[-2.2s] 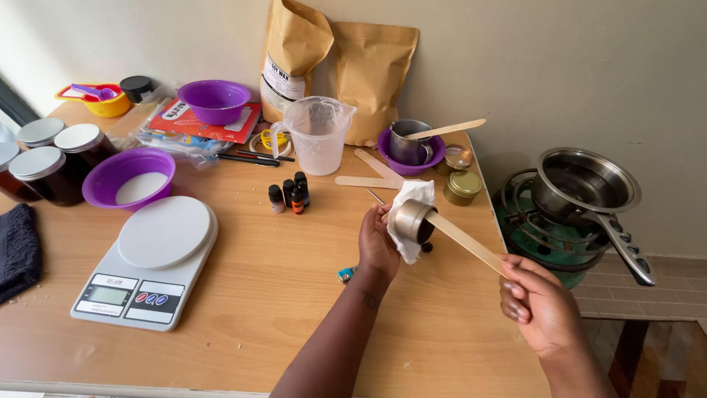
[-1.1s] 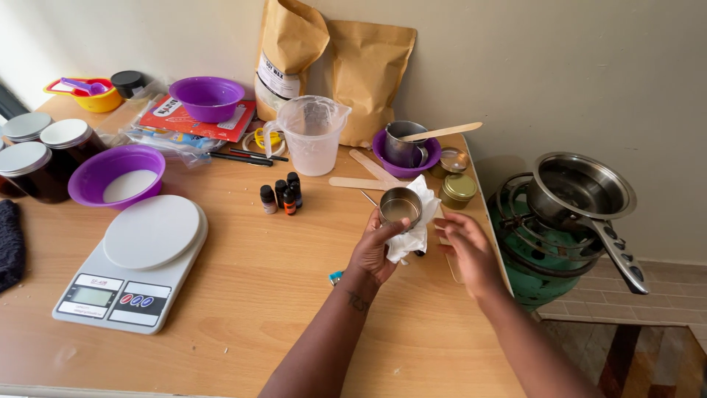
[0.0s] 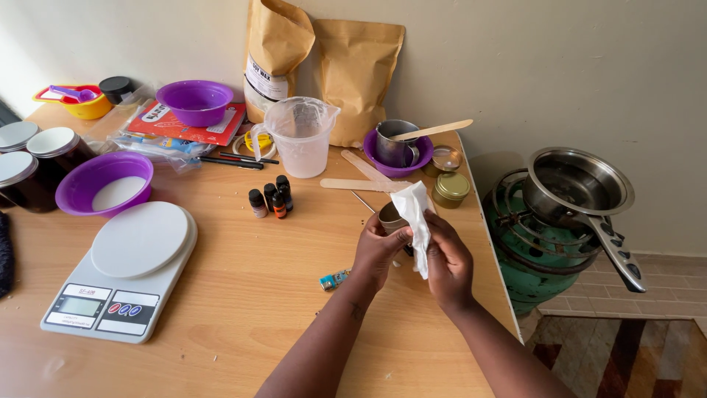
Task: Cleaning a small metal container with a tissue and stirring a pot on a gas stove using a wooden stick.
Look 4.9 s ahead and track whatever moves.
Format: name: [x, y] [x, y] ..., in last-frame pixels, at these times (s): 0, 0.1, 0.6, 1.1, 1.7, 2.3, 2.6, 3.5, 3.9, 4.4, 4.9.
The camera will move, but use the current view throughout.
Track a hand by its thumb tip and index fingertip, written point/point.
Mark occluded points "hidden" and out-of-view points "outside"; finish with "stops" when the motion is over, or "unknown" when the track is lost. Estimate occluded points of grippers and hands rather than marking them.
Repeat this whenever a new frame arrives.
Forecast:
small round metal tin: [391, 218] [392, 217] [401, 217] [408, 223] [406, 225] [413, 214] [407, 215] [410, 223] [414, 225] [425, 217] [412, 217]
white tissue: [415, 221] [414, 219] [426, 214] [433, 218] [425, 224] [432, 212] [424, 215] [428, 215] [427, 221] [439, 216] [424, 216]
left hand: [418, 226]/[401, 214] [420, 226]/[402, 212] [422, 231]/[405, 214] [423, 237]/[411, 221] [414, 229]/[410, 224] [412, 219]/[399, 222] [419, 219]/[406, 220] [422, 238]/[405, 223] [416, 234]/[411, 226] [419, 225]/[400, 224] [428, 231]/[405, 225]
right hand: [433, 235]/[423, 224] [424, 239]/[417, 222] [429, 237]/[422, 214] [440, 231]/[429, 211] [435, 246]/[420, 234] [403, 239]/[428, 203] [408, 241]/[433, 202] [439, 232]/[426, 210] [437, 233]/[423, 214] [411, 239]/[440, 202] [401, 244]/[438, 201]

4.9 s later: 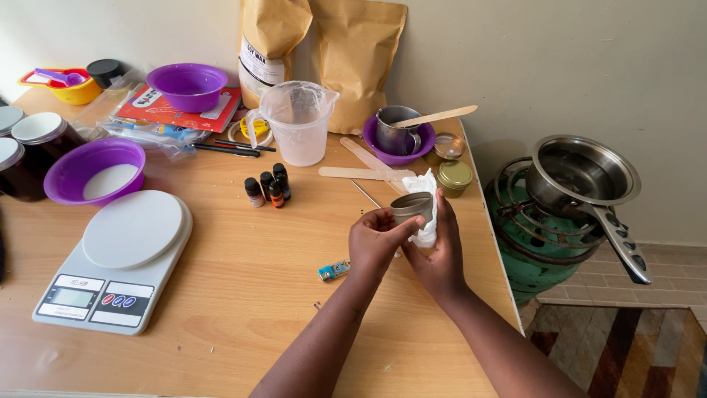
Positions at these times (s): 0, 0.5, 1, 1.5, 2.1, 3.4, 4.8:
white tissue: [425, 207] [420, 209] [424, 210] [429, 223] [428, 217] [421, 222] [423, 228]
left hand: [428, 222]/[405, 216] [419, 220]/[400, 214] [419, 225]/[402, 214] [419, 225]/[406, 211] [427, 227]/[402, 207] [407, 209]/[399, 207] [424, 222]/[404, 210]
right hand: [401, 236]/[440, 192] [394, 242]/[428, 195] [398, 241]/[431, 194] [403, 237]/[427, 199] [395, 239]/[439, 197] [438, 235]/[434, 196] [429, 222]/[438, 193]

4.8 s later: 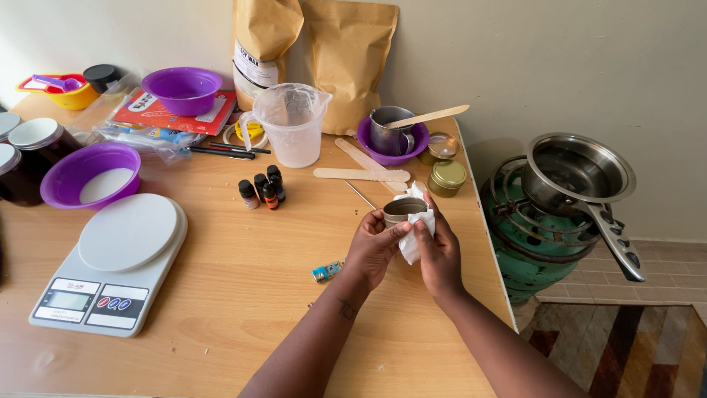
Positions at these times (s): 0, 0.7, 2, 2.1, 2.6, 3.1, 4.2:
small round metal tin: [404, 212] [406, 221] [410, 223] [411, 221] [404, 217] [402, 221] [384, 208]
white tissue: [415, 228] [429, 226] [428, 223] [429, 221] [423, 226] [422, 231] [436, 214]
left hand: [416, 222]/[397, 210] [415, 233]/[395, 218] [406, 209]/[410, 226] [405, 207]/[410, 223] [406, 207]/[415, 213] [392, 201]/[414, 223] [362, 196]/[389, 205]
right hand: [422, 223]/[430, 193] [435, 214]/[429, 195] [424, 222]/[422, 198] [422, 226]/[431, 195] [418, 225]/[427, 193] [416, 228]/[419, 196] [468, 199]/[445, 198]

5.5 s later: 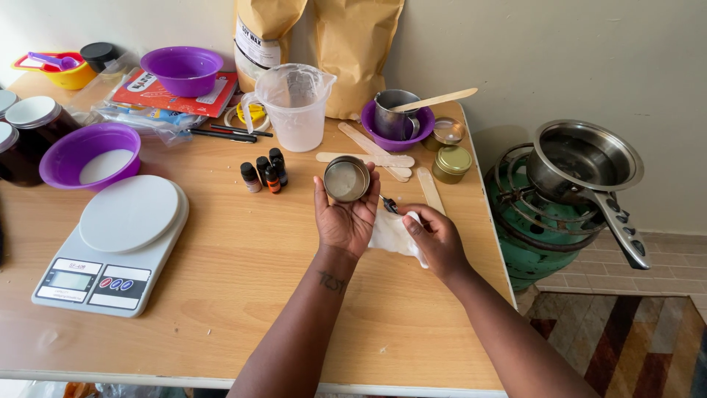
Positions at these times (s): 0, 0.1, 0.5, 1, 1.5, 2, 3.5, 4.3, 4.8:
small round metal tin: [347, 179] [353, 176] [445, 184] [575, 164] [609, 148] [580, 143] [580, 143] [569, 141] [577, 147]
white tissue: [395, 233] [411, 233] stops
flat wooden stick: [434, 202] [434, 202] [434, 202] [434, 202] [434, 202] [434, 202] [652, 99] [617, 114] [624, 118]
left hand: [317, 176]/[359, 164] [322, 176]/[359, 160] [390, 188]/[432, 179] [462, 201]/[514, 194] [498, 211]/[546, 225] [503, 211]/[551, 225] [550, 243]/[566, 259] [537, 232]/[566, 256] [538, 232]/[565, 255]
right hand: [407, 220]/[401, 209] [411, 217]/[418, 191] [432, 211]/[472, 145] [587, 166]/[604, 134] [595, 155]/[605, 134] [604, 135]/[638, 106] outside/[682, 95] [634, 106]/[640, 109] [643, 107]/[647, 113]

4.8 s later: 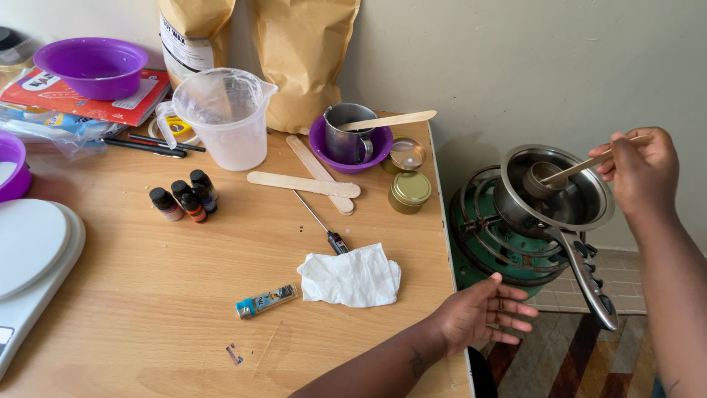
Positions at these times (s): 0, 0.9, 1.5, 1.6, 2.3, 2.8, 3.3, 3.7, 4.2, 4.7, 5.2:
small round metal tin: [545, 179] [545, 177] [537, 182] [535, 181] [532, 172] [530, 174] [526, 168] [532, 155] [532, 123] [458, 153] [311, 245]
white tissue: [349, 277] [349, 277] [349, 277] [349, 277] [349, 277] [349, 277] [349, 277] [349, 277] [349, 277] [369, 275] [286, 262]
flat wooden stick: [595, 161] [599, 161] [591, 168] [592, 166] [584, 180] [582, 185] [584, 180] [587, 176] [600, 153] [540, 185] [356, 281]
left hand: [499, 271]/[528, 298] [499, 271]/[527, 297] [497, 270]/[526, 296] [497, 270]/[527, 297] [495, 269]/[525, 296] [496, 267]/[526, 295] [497, 268]/[526, 294] [497, 266]/[526, 293] [506, 267]/[523, 283] [350, 259]/[361, 248] [277, 213]/[324, 198]
right hand: [617, 136]/[621, 143] [623, 140]/[627, 144] [620, 144]/[623, 150] [618, 144]/[622, 149] [616, 185]/[618, 174] [612, 192]/[610, 181] [633, 205]/[633, 186] [629, 206]/[632, 187] [646, 186]/[647, 172] [600, 210]/[593, 189] [446, 266]/[438, 245]

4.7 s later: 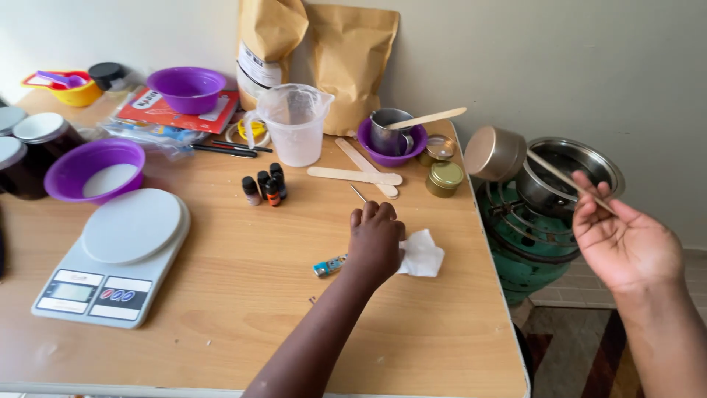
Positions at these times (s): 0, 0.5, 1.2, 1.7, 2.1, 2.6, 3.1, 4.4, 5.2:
small round metal tin: [495, 154] [380, 224] [354, 221] [369, 225] [389, 223] [377, 217] [373, 232] [368, 233] [377, 232]
white tissue: [418, 255] [363, 234] [355, 242] [374, 249] [399, 253] [412, 217] [379, 263] [374, 263] [373, 261]
flat wooden stick: [563, 178] [430, 240] [429, 234] [419, 233] stops
left hand: [391, 250]/[400, 241] [338, 204]/[376, 193] [330, 199]/[355, 202] [343, 207]/[356, 207] [414, 250]/[388, 196] [380, 240]/[366, 199] [359, 208]/[383, 217] [356, 211]/[360, 225] [361, 211]/[368, 230]
right hand: [611, 204]/[604, 186] [486, 245]/[478, 229] [461, 257]/[468, 246] [393, 222]/[380, 212] [409, 215]/[397, 210] [418, 230]/[429, 223] [368, 274]/[365, 261] [364, 284]/[362, 252] [369, 281]/[378, 231]

